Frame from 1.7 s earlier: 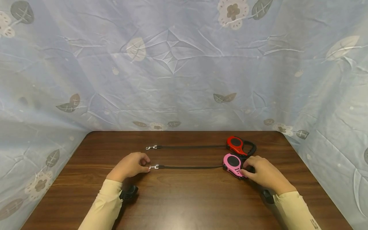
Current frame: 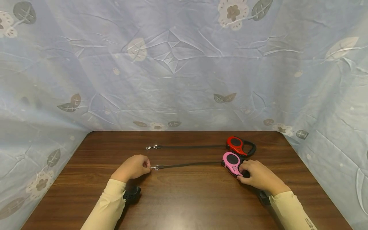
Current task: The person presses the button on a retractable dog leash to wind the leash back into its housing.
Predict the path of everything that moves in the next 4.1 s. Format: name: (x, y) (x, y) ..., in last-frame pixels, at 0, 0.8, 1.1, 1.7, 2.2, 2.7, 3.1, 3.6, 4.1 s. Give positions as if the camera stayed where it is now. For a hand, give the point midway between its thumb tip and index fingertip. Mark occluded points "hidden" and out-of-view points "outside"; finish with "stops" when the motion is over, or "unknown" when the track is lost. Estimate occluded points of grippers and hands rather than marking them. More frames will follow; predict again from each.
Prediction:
pink retractable dog leash: (232, 162) (233, 163) (233, 163) (233, 162) (233, 163) (232, 161) (232, 161) (231, 160) (231, 153)
left hand: (149, 169) (151, 164) (151, 163) (149, 159) (149, 156) (148, 154) (148, 151) (147, 149) (146, 148)
right hand: (238, 176) (238, 178) (238, 177) (240, 178) (240, 178) (238, 176) (238, 176) (238, 175) (236, 168)

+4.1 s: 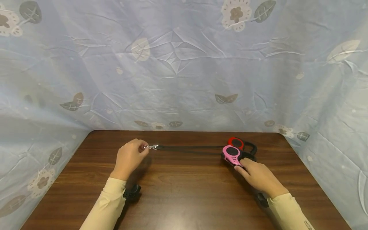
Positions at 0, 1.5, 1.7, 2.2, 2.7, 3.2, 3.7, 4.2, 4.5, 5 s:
pink retractable dog leash: (232, 153) (236, 148) (237, 146) (237, 144) (240, 142) (240, 140) (243, 139) stops
left hand: (148, 147) (149, 145) (149, 145) (148, 143) (149, 143) (148, 142) (147, 139) stops
right hand: (237, 169) (242, 165) (241, 163) (243, 162) (244, 160) (246, 159) stops

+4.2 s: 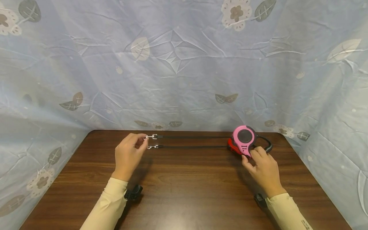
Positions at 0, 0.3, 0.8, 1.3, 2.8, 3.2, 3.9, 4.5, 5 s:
pink retractable dog leash: (244, 139) (245, 138) (246, 138) (246, 139) (243, 140) (241, 141) (239, 141) (236, 142) (234, 144)
left hand: (146, 137) (146, 137) (146, 137) (147, 138) (150, 140) (152, 141) (154, 141) (156, 142) (159, 143)
right hand: (247, 157) (247, 158) (248, 157) (248, 157) (247, 156) (245, 157) (243, 158) (241, 159) (239, 159)

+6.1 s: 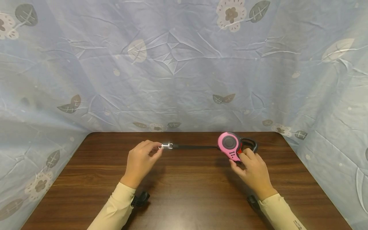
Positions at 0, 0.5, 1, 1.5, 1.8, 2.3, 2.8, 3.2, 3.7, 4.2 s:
pink retractable dog leash: (229, 145) (227, 145) (225, 146) (220, 146) (218, 148) (215, 149) (211, 152) (209, 155) (207, 158) (205, 167)
left hand: (161, 147) (164, 148) (165, 149) (167, 150) (169, 151) (172, 153) (176, 156) (179, 159) (179, 164) (179, 172)
right hand: (236, 161) (234, 161) (232, 161) (227, 163) (225, 164) (222, 166) (220, 168) (218, 170) (216, 174) (215, 181)

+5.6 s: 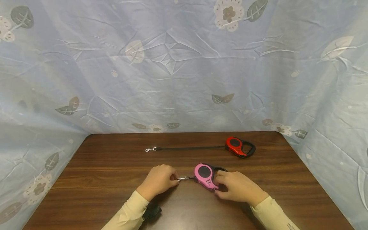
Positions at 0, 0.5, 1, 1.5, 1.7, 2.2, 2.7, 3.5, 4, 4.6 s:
left hand: (177, 180) (170, 165) (154, 148) (156, 155) (156, 158) (155, 164) (155, 162) (151, 162) (151, 156) (150, 154)
right hand: (215, 189) (220, 174) (236, 148) (240, 154) (241, 157) (237, 162) (238, 164) (238, 165) (237, 163) (237, 159)

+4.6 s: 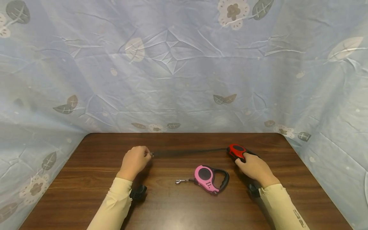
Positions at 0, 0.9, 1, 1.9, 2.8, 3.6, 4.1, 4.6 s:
red retractable dog leash: (237, 151) (236, 149) (236, 147) (241, 134) (244, 130) (243, 130) (246, 128) (247, 128)
left hand: (149, 155) (148, 163) (147, 161) (148, 144) (143, 137) (136, 131) stops
right hand: (238, 162) (238, 159) (238, 158) (240, 150) (243, 146) (243, 147) (245, 145) (246, 145)

